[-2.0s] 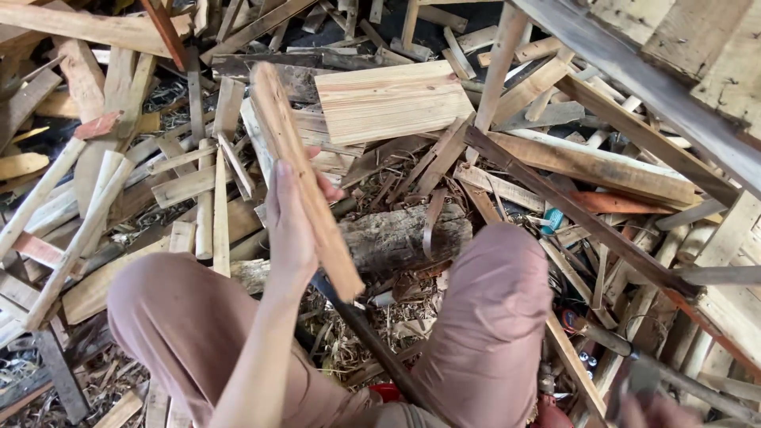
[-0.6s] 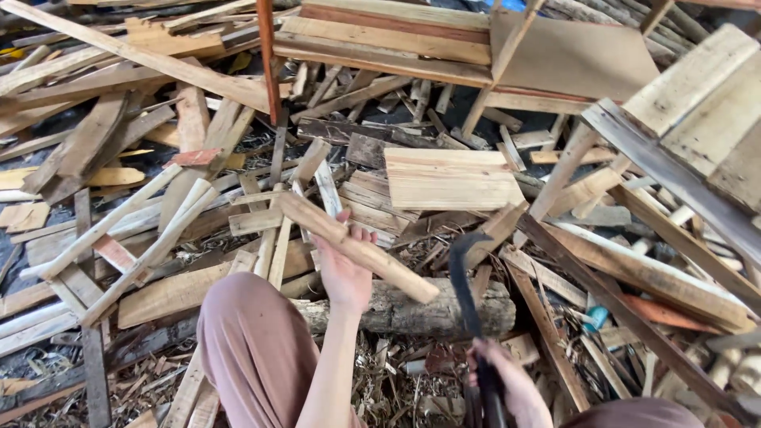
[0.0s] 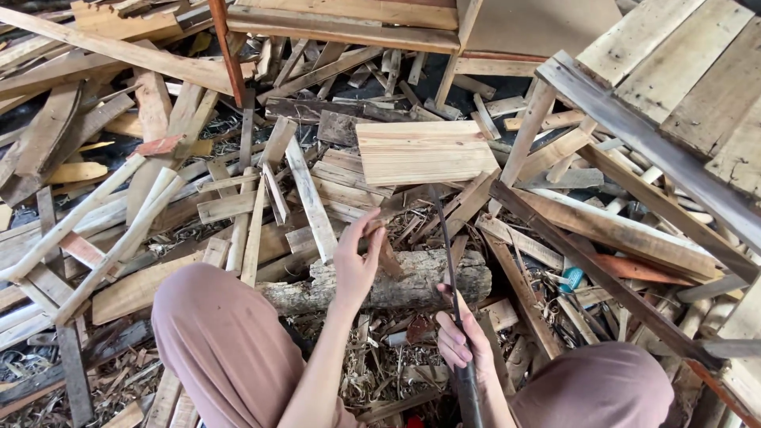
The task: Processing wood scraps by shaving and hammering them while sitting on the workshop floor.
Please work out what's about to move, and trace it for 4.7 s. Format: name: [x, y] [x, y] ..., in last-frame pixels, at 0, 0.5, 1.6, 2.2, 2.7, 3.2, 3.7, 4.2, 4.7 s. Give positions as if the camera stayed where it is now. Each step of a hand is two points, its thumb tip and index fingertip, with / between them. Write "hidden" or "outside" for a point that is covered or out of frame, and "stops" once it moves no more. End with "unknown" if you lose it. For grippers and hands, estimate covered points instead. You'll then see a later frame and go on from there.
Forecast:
short light-brown wooden stick: [384, 247] [376, 243] [372, 245] [376, 239] [386, 244] [398, 243] [402, 236] [403, 241] [394, 240]
dark hooked machete with long handle: [459, 327] [420, 326] [407, 321] [416, 312] [422, 312] [418, 300] [432, 301] stops
left hand: [385, 231]/[379, 207] [370, 193]/[358, 202] [359, 193]/[355, 207] [359, 200]/[358, 211] [374, 204]/[375, 210] [378, 209]/[376, 212] [398, 207]/[394, 213] [400, 213]/[401, 219] [383, 211]/[380, 217]
right hand: [467, 315]/[440, 287] [414, 316]/[404, 321] [404, 319]/[407, 325] [411, 305]/[409, 314] [421, 303]/[415, 313] [414, 309]/[415, 298] [416, 297]/[422, 287] [425, 302]/[431, 294] [413, 296]/[419, 290]

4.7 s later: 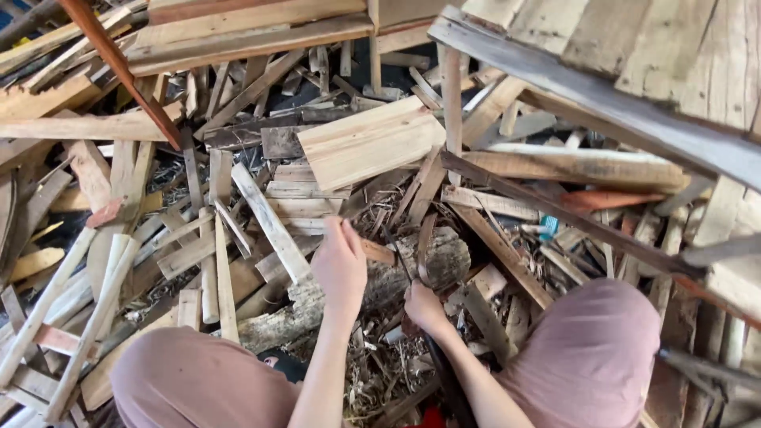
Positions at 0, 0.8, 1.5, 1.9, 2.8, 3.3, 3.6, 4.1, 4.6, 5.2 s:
short light-brown wooden stick: [366, 247] [342, 240] [356, 242] [361, 242] [355, 241] [345, 243] [341, 229] [343, 245] [336, 256] [356, 263]
dark hooked machete with long handle: [419, 303] [408, 313] [419, 314] [425, 304] [423, 303] [421, 304] [404, 308] [400, 314] [396, 307] [400, 307]
left hand: [346, 221]/[347, 226] [312, 215]/[313, 218] [336, 212]/[325, 211] [337, 208]/[332, 211] [339, 202]/[336, 207] [324, 200]/[335, 213] [342, 203]/[347, 204] [330, 214]/[322, 207] [315, 230]/[317, 235] [354, 258]/[359, 256]
right hand: [408, 292]/[414, 284] [396, 299]/[398, 311] [410, 304]/[413, 313] [419, 302]/[424, 294] [413, 296]/[411, 303] [415, 293]/[418, 290] [395, 299]/[391, 316] [389, 309]/[389, 313] [384, 284]/[374, 260] [381, 270]/[372, 252]

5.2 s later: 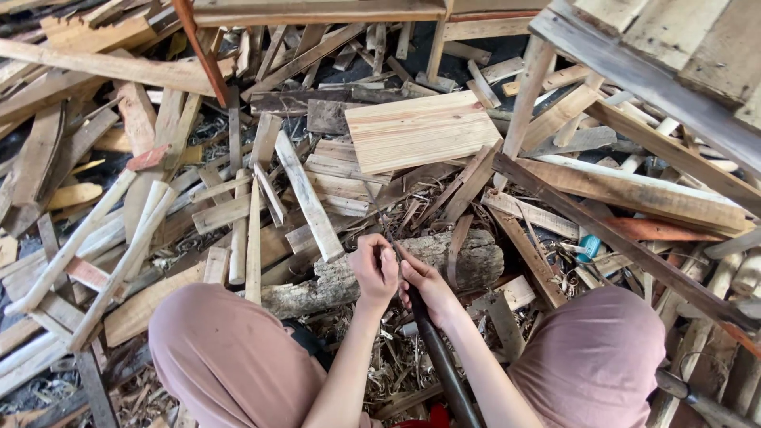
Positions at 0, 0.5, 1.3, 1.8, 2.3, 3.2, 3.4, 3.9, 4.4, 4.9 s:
short light-brown wooden stick: [385, 253] [373, 253] [393, 259] [376, 248] [382, 254] [369, 253] [377, 250] [383, 252] [374, 252] [377, 241]
dark hooked machete with long handle: [419, 303] [422, 300] [427, 309] [435, 303] [422, 304] [432, 296] [447, 294] [419, 301] [419, 294] [439, 304]
left hand: [385, 248]/[388, 246] [384, 242]/[381, 244] [406, 247]/[397, 248] [384, 242]/[380, 236] [393, 242]/[392, 243] [384, 234]/[382, 238] [365, 231]/[368, 236] [397, 237]/[396, 242] [385, 238]/[386, 243] [364, 212]/[360, 228]
right hand: [404, 264]/[396, 245] [414, 262]/[397, 247] [413, 274]/[403, 255] [432, 265]/[414, 250] [416, 266]/[403, 249] [412, 262]/[412, 243] [430, 256]/[429, 240] [409, 260]/[400, 242] [404, 266]/[401, 248] [429, 267]/[418, 251]

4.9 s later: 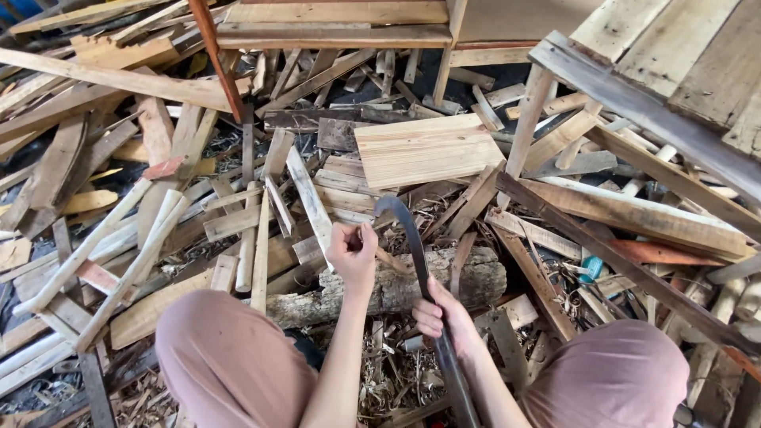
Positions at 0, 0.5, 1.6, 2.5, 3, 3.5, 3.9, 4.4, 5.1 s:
short light-brown wooden stick: [378, 252] [370, 248] [365, 256] [322, 234] [425, 265] [454, 277] [458, 283] [444, 276] [447, 274]
dark hooked machete with long handle: [435, 315] [417, 333] [409, 333] [449, 327] [429, 361] stops
left hand: [367, 223]/[362, 239] [353, 213]/[358, 226] [335, 228]/[340, 235] [232, 232]/[253, 230] [346, 227]/[352, 230] [438, 267]/[443, 252] [462, 291]/[460, 287] [451, 255]/[455, 264] [443, 268]/[449, 263]
right hand: [428, 280]/[418, 263] [411, 308]/[401, 286] [402, 315]/[387, 287] [434, 298]/[453, 299] [453, 310]/[480, 247] [453, 281]/[463, 284] [447, 284]/[456, 295] [439, 282]/[448, 288] [445, 279]/[454, 284]

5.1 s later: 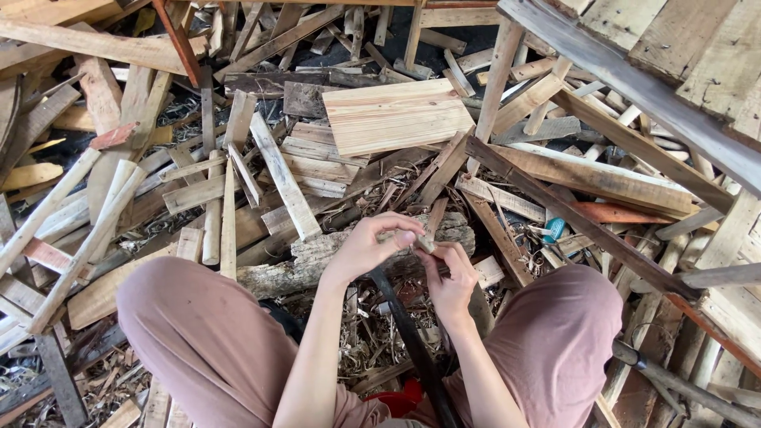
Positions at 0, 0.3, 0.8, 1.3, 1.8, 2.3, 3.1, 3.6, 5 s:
short light-brown wooden stick: [421, 244] [417, 252] [404, 260] [427, 249] [363, 202] [357, 201] [368, 199] [386, 215] [393, 224]
dark hooked machete with long handle: [407, 329] [407, 329] [407, 329] [407, 329] [407, 329] [422, 310] [422, 298] [356, 302] [364, 320]
left hand: [417, 237]/[422, 233] [412, 245]/[413, 246] [411, 246]/[408, 248] [400, 239]/[404, 229] [378, 208]/[364, 182] [351, 194]/[330, 166] [378, 207]/[364, 181] [393, 233]/[386, 196] [404, 241]/[400, 213]
right hand: [419, 249]/[427, 253] [414, 255]/[420, 254] [400, 265]/[407, 263] [424, 251]/[431, 262] [399, 267]/[406, 249] [402, 274]/[405, 266] [442, 246]/[416, 235] [415, 249]/[397, 210] [413, 262]/[393, 233]

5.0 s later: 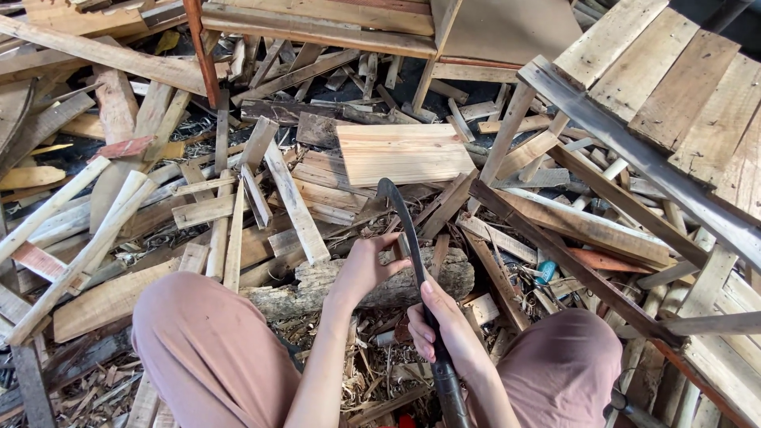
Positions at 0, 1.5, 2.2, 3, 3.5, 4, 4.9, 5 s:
short light-brown wooden stick: [401, 248] [404, 248] [401, 251] [393, 259] [392, 260] [407, 277] [414, 261] [407, 262]
dark hooked machete with long handle: [433, 319] [440, 308] [435, 310] [420, 304] [418, 302] [438, 308] [442, 297] [432, 301]
left hand: [410, 266]/[408, 239] [403, 269]/[404, 244] [405, 267]/[399, 229] [398, 276]/[394, 250] [398, 279]/[394, 246] [338, 262]/[340, 236] [409, 277]/[401, 255] [403, 277]/[393, 264]
right hand: [424, 285]/[405, 257] [433, 281]/[419, 245] [426, 284]/[403, 259] [414, 289]/[401, 262] [414, 284]/[397, 260] [435, 285]/[422, 261] [441, 293]/[425, 283] [431, 284]/[419, 259]

